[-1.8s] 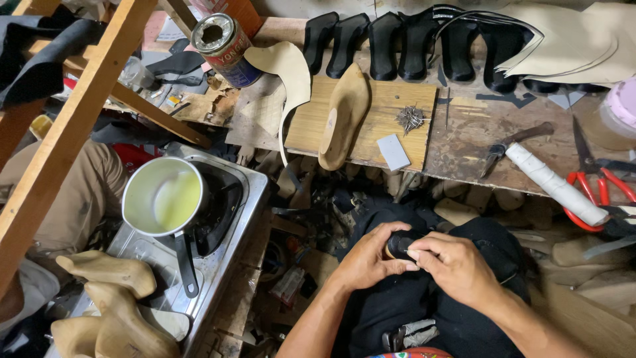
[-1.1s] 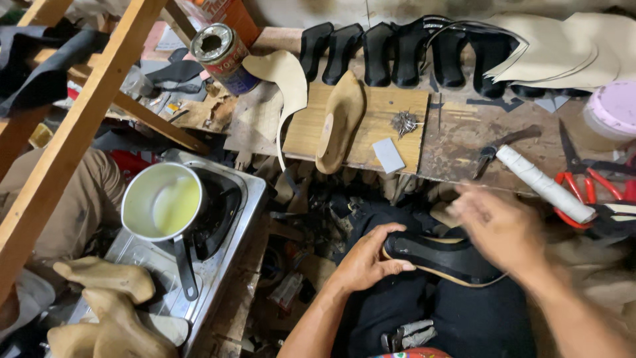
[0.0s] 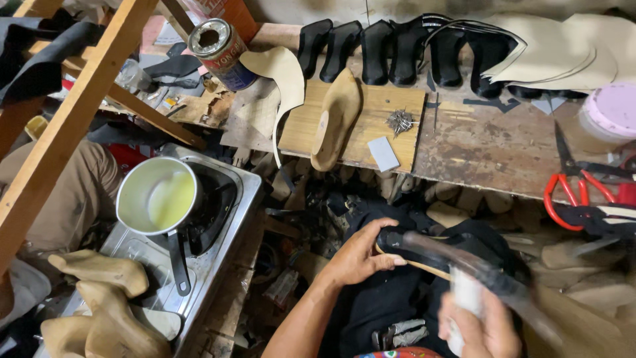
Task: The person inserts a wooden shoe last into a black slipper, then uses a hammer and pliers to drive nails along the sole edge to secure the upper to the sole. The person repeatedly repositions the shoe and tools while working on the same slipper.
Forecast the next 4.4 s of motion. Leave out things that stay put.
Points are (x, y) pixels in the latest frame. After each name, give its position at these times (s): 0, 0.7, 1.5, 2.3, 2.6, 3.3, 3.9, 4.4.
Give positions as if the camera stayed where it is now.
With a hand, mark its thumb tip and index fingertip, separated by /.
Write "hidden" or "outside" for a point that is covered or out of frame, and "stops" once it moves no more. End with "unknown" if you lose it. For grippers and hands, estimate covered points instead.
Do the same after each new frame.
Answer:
wooden shoe last with black insole: (437, 257) (440, 255) (440, 245) (415, 268) (410, 266) (306, 265) (331, 267) (402, 265)
hammer with white wrapped handle: (467, 293) (505, 170) (525, 184) stops
pincer pliers with white handles: hidden hidden hidden hidden hidden hidden (452, 157) (452, 144)
left hand: (400, 263)/(396, 225) (403, 263)/(396, 223) (412, 305)/(389, 258) (413, 276)/(408, 239) (407, 271)/(399, 235) (284, 252)/(280, 234) (319, 261)/(316, 235) (401, 260)/(401, 240)
right hand: (468, 299)/(475, 265) (504, 196)/(511, 166) (453, 246)/(475, 206) (420, 290)/(435, 232) (412, 286)/(428, 225) (388, 310)/(389, 290) (444, 140)/(450, 127) (408, 108)/(413, 100)

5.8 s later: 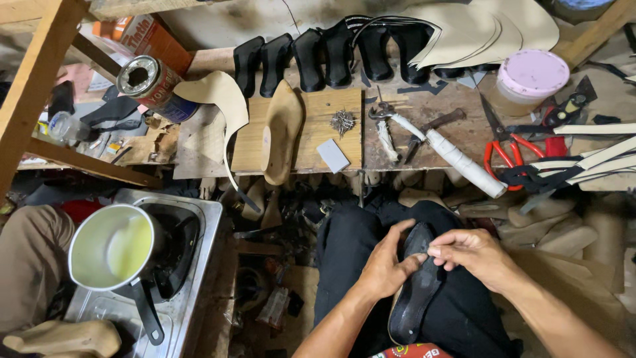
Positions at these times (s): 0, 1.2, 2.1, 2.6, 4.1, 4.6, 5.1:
hammer with white wrapped handle: (454, 155) (446, 150) (463, 274) (484, 284) (472, 282) (458, 252) (439, 142)
left hand: (422, 260)/(410, 225) (415, 251)/(415, 247) (413, 251)/(415, 246) (414, 251)/(413, 246) (420, 263)/(410, 231) (419, 263)/(406, 224) (409, 260)/(398, 225)
right hand: (427, 245)/(419, 243) (451, 172)/(452, 144) (470, 296)/(469, 267) (480, 294)/(488, 268) (462, 288)/(471, 263) (460, 262)/(464, 235) (442, 160)/(436, 138)

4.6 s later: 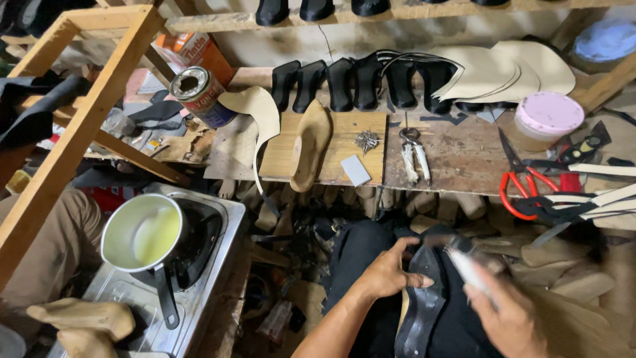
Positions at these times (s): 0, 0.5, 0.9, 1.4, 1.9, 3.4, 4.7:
wooden shoe last with black insole: (421, 300) (420, 297) (405, 265) (390, 271) (386, 268) (388, 261) (397, 251)
hammer with white wrapped handle: (469, 272) (457, 166) (465, 176) stops
left hand: (428, 285)/(417, 245) (419, 280)/(410, 246) (371, 248)/(364, 210) (359, 246)/(363, 211) (347, 219)/(356, 202) (348, 234)/(339, 206) (341, 222)/(341, 207)
right hand: (470, 287)/(475, 260) (458, 185)/(454, 165) (430, 256)/(417, 239) (415, 266)/(391, 250) (405, 301)/(408, 263) (414, 298)/(410, 264) (436, 290)/(431, 252)

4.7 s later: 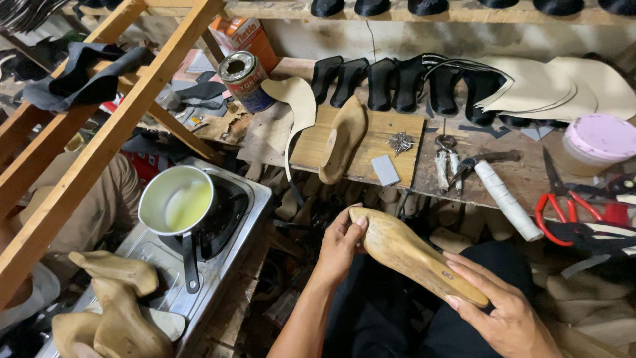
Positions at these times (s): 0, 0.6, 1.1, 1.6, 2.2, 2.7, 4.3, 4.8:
wooden shoe last with black insole: (415, 257) (425, 274) (405, 277) (445, 302) (488, 340) (485, 337) (435, 280) (435, 280)
left hand: (362, 219)/(364, 205) (372, 229)/(371, 206) (376, 237)/(380, 216) (443, 261)/(446, 240) (503, 303)/(499, 274) (501, 302)/(492, 272) (356, 260)/(348, 242) (354, 321)/(355, 300)
right hand: (451, 302)/(451, 263) (455, 334)/(452, 274) (431, 314)/(427, 283) (444, 332)/(450, 295) outside/(489, 324) outside/(484, 323) (496, 287)/(497, 259) unknown

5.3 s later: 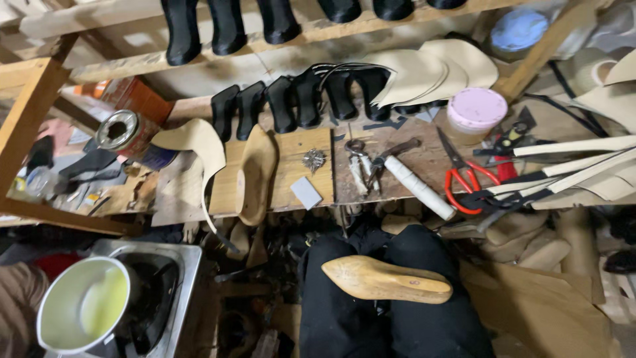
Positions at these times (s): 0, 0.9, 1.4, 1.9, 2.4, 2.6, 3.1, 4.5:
wooden shoe last with black insole: (387, 280) (387, 280) (387, 280) (387, 280) (387, 280) (387, 280) (376, 276) (444, 347)
black shoe upper with silver strap: hidden (523, 184) (396, 274) (279, 271) (344, 257) (362, 262) (305, 265) (436, 278)
left hand: outside/(341, 341) (379, 349)/(383, 328) (368, 305)/(382, 303) (251, 294)/(272, 279) (313, 286)/(330, 266) (321, 277)/(334, 261) (281, 287)/(294, 264) (405, 306)/(412, 300)
right hand: (596, 128)/(607, 116) (517, 212)/(513, 200) (409, 291)/(405, 284) (437, 245)/(424, 229) (403, 312)/(383, 285) (430, 287)/(407, 268) (399, 299)/(380, 267) (484, 313)/(474, 317)

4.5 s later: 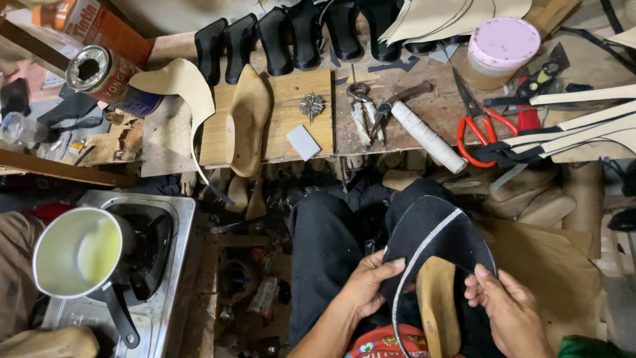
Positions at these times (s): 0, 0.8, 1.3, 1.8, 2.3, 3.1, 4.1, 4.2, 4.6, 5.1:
wooden shoe last with black insole: (437, 298) (439, 304) (436, 302) (407, 327) (381, 316) (393, 333) (389, 338) (386, 342) (380, 336) (383, 342)
black shoe upper with silver strap: (435, 234) (434, 239) (435, 237) (405, 271) (378, 311) (377, 280) (375, 287) (373, 292) (372, 322) (373, 309)
left hand: (402, 260)/(409, 254) (406, 266)/(413, 272) (408, 262)/(416, 268) (393, 272)/(401, 270) (387, 278)/(411, 292) (375, 277)/(389, 282) (376, 282)/(385, 287) (374, 286)/(388, 292) (375, 289)/(391, 304) (367, 288)/(387, 292)
right hand: (480, 268)/(470, 271) (472, 277)/(466, 277) (466, 271)/(466, 274) (434, 305)/(445, 302) (413, 337)/(422, 328) (414, 302)/(411, 301) (412, 309)/(413, 308) (411, 314)/(413, 311) (408, 335)/(414, 327) (413, 324)/(417, 316)

